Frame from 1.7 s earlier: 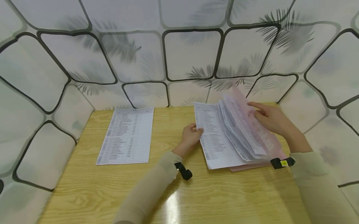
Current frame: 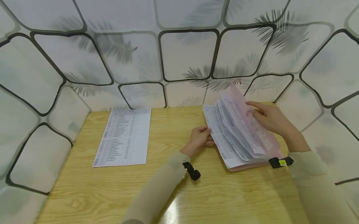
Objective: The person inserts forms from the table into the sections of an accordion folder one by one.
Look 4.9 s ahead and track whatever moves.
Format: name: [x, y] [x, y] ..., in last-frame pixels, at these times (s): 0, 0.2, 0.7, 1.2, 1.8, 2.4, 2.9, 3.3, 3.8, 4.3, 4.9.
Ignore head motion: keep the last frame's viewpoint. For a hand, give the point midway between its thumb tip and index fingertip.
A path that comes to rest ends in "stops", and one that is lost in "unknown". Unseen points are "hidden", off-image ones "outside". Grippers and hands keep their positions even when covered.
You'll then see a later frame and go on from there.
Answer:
left hand: [212, 129] [214, 128] [217, 128] [220, 128] [220, 128] [221, 127] [221, 127] [221, 127] [212, 128] [192, 127] [163, 126]

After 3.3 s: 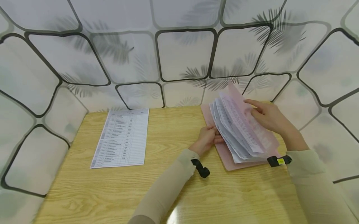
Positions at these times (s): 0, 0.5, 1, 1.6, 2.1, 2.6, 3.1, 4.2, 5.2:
white printed form: [122, 137] [122, 137] [122, 137] [122, 137] [122, 137] [122, 137] [122, 137] [125, 138] [131, 140]
left hand: [220, 127] [210, 128] [190, 127] [161, 127] [129, 127] [100, 135] [90, 141] [100, 146] [112, 144]

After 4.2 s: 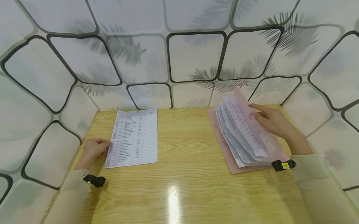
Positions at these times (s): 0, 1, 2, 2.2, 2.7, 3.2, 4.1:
white printed form: [134, 137] [140, 138] [159, 133] [163, 133] [172, 130] [181, 129] [198, 129]
left hand: [110, 144] [121, 142] [140, 136] [143, 136] [151, 133] [159, 132] [175, 131]

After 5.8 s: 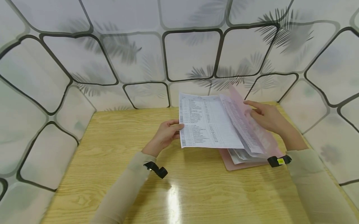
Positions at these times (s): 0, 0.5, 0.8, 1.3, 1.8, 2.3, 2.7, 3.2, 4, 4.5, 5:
white printed form: [207, 122] [211, 124] [213, 126] [215, 127] [219, 124] [222, 126] [226, 128] [228, 127] [229, 127] [231, 128] [232, 128]
left hand: [185, 124] [191, 125] [193, 128] [195, 130] [197, 126] [203, 128] [208, 128] [211, 128] [212, 128] [218, 129] [219, 129]

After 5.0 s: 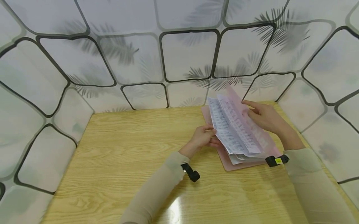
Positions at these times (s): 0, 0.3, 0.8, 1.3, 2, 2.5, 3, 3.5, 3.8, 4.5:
pink accordion folder: [248, 130] [248, 130] [248, 130] [248, 130] [248, 130] [248, 130] [246, 131] [245, 132] [241, 133] [241, 133]
left hand: [217, 129] [219, 130] [221, 130] [222, 130] [224, 130] [224, 131] [223, 131] [214, 131] [201, 127] [171, 113]
right hand: [244, 106] [244, 106] [244, 106] [245, 106] [244, 106] [244, 106] [242, 107] [237, 111] [231, 114] [220, 129]

